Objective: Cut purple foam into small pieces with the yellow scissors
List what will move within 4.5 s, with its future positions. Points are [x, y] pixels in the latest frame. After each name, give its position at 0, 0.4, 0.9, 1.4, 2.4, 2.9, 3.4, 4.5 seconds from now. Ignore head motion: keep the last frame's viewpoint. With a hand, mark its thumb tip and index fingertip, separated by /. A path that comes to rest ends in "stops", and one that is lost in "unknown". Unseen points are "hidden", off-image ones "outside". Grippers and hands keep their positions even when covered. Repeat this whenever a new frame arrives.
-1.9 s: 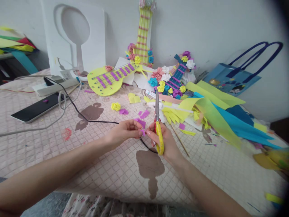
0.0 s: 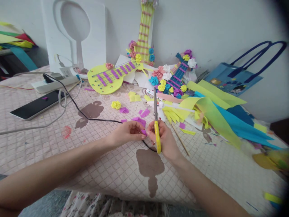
yellow-handled scissors: [156, 122] [157, 122] [158, 121] [159, 121] [158, 121] [156, 124] [152, 128] [148, 132]
small purple foam piece: [144, 132] [145, 133] [144, 132] [145, 133] [145, 131] [144, 133] [137, 118] [134, 113]
left hand: [148, 139]/[144, 132] [146, 129]/[142, 135] [149, 138]/[144, 140] [149, 141]/[144, 139] [142, 127]/[144, 126] [147, 134]/[141, 136] [138, 116]/[133, 120] [135, 111]/[130, 116]
right hand: [145, 132]/[151, 127] [146, 133]/[152, 128] [146, 132]/[151, 128] [147, 131]/[152, 128] [147, 131]/[152, 128] [144, 133]/[151, 130] [143, 135]/[146, 138] [141, 139]/[148, 143]

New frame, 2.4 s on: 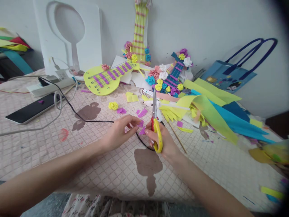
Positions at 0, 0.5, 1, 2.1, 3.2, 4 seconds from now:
yellow-handled scissors: [155, 121] [152, 123] [149, 128] [145, 131] [155, 121] [154, 121]
small purple foam piece: [142, 131] [141, 133] [133, 118] [129, 113] [138, 128] [142, 137]
left hand: [139, 127]/[141, 126] [143, 133]/[138, 136] [134, 116]/[130, 120] [130, 111]/[126, 116] [141, 129]/[135, 133] [144, 136]/[138, 139]
right hand: [144, 130]/[149, 128] [141, 133]/[148, 129] [140, 135]/[143, 137] [138, 138]/[146, 142] [144, 130]/[147, 131] [144, 135]/[146, 131]

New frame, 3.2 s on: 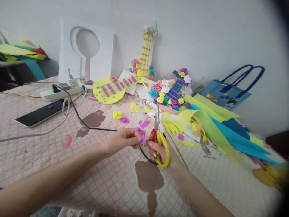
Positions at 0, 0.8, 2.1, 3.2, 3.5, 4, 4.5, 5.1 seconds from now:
yellow-handled scissors: [158, 133] [157, 133] [155, 134] [149, 142] stops
small purple foam piece: [142, 139] [145, 148] [143, 147] [133, 121] stops
left hand: [145, 140]/[139, 144] [147, 148]/[142, 151] [146, 143]/[142, 144] [135, 121]/[129, 124] [134, 120]/[129, 123] [134, 121]/[129, 123] [134, 120]/[129, 123] [132, 117]/[129, 120]
right hand: [148, 141]/[151, 142] [147, 146]/[150, 142] [145, 146]/[150, 141] [142, 146]/[148, 154] [139, 149]/[148, 154] [140, 150]/[149, 153] [141, 149]/[149, 153] [143, 151]/[149, 153]

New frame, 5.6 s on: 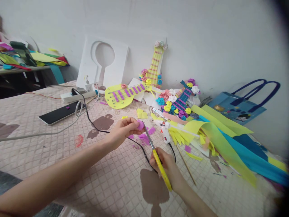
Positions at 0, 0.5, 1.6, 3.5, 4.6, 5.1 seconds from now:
yellow-handled scissors: [154, 151] [155, 152] [156, 152] hidden [169, 141] [167, 142]
small purple foam piece: [140, 125] [140, 127] [140, 129] [141, 131] [151, 144] [150, 144]
left hand: [141, 123]/[138, 127] [142, 125]/[137, 128] [142, 126]/[137, 129] [144, 129]/[138, 132] [152, 145]/[147, 147] [152, 147]/[146, 148]

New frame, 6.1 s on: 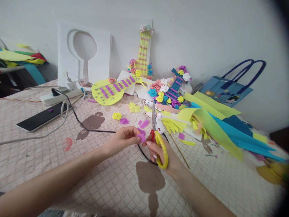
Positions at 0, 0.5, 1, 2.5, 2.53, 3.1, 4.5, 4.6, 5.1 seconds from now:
yellow-handled scissors: [156, 133] [157, 133] [157, 135] [150, 145] stops
small purple foam piece: [142, 137] [143, 144] [139, 131] [132, 124] [132, 124] [132, 124] [130, 124] [130, 124] [130, 126]
left hand: [144, 139]/[141, 140] [144, 137]/[143, 141] [139, 130]/[134, 133] [132, 122]/[128, 125] [132, 122]/[128, 125] [132, 123]/[127, 125] [131, 121]/[127, 123] [131, 122]/[128, 124] [132, 124]/[128, 126]
right hand: [147, 142]/[148, 142] [145, 143]/[150, 140] [150, 139]/[151, 144] [141, 152]/[150, 154] [141, 153]/[150, 154] [142, 153]/[151, 154] [143, 153]/[152, 155] [142, 153]/[151, 155] [144, 154]/[152, 156]

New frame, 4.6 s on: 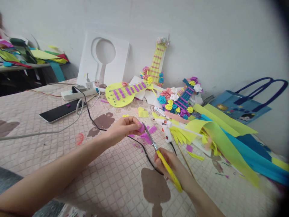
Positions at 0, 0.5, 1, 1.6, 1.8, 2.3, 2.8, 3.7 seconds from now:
yellow-handled scissors: [158, 152] [158, 153] [158, 153] [165, 142] [166, 141] [160, 147] [157, 150] [157, 149]
small purple foam piece: [141, 128] [142, 130] [142, 130] [151, 144] [153, 148] [146, 128] [144, 125] [144, 126]
left hand: [143, 126]/[139, 128] [143, 128]/[139, 130] [143, 128]/[139, 129] [153, 143]/[149, 145] [155, 148]/[150, 149] [146, 128]/[142, 130] stops
right hand: [150, 159]/[159, 163] [152, 160]/[159, 164] [152, 160]/[160, 164] [152, 150]/[157, 148] [153, 149]/[159, 148] [157, 149]/[153, 156] [153, 155]/[152, 161] [151, 154]/[154, 160]

